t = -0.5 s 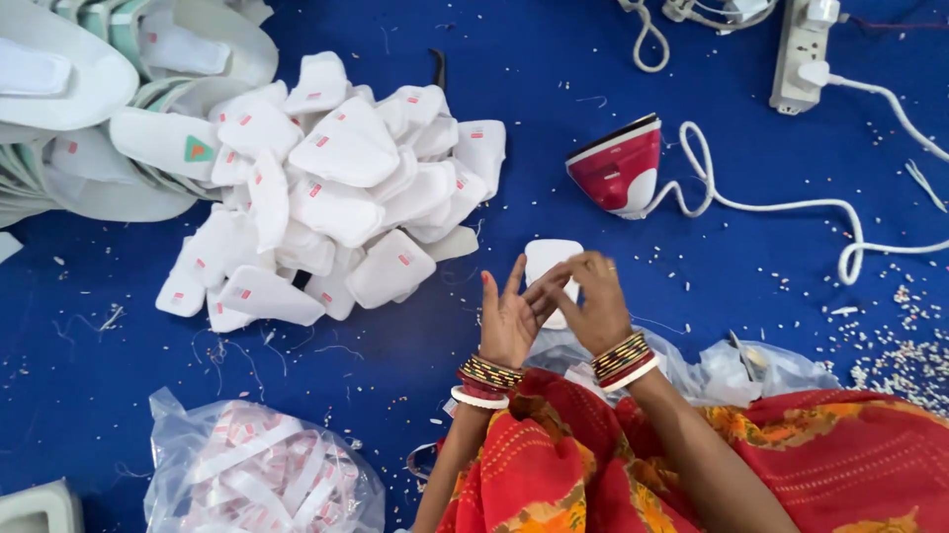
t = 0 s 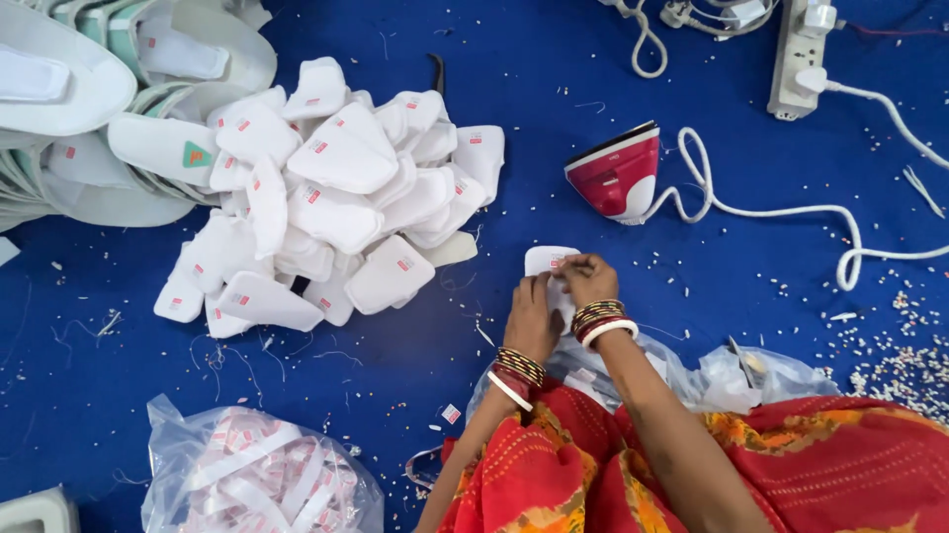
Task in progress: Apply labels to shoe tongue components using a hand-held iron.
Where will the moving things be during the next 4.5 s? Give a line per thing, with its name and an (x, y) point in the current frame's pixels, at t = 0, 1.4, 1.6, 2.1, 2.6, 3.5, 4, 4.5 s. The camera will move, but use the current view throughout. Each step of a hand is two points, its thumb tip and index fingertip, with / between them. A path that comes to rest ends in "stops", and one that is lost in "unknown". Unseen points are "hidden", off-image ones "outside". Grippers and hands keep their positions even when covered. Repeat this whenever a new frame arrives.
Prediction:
pink and white iron: (615, 176) (592, 224) (583, 215) (568, 231) (582, 206) (643, 159) stops
white shoe tongue: (553, 284) (555, 274) (557, 275) (555, 285) (570, 291) (345, 143) stops
small red-printed label: (559, 265) hidden hidden hidden (570, 266) (342, 117) stops
left hand: (556, 314)/(545, 272) (555, 304)/(550, 272) (558, 309)/(553, 289) (559, 310)/(547, 291) (566, 320)/(534, 289) (394, 472)/(352, 456) (391, 495)/(357, 478) (393, 436)/(359, 418)
right hand: (561, 264)/(564, 260) (546, 231)/(579, 221) (543, 229)/(573, 218) (526, 241)/(553, 230) (558, 213)/(587, 193) (653, 247)/(682, 228) (648, 346)/(638, 330) (658, 348)/(634, 336)

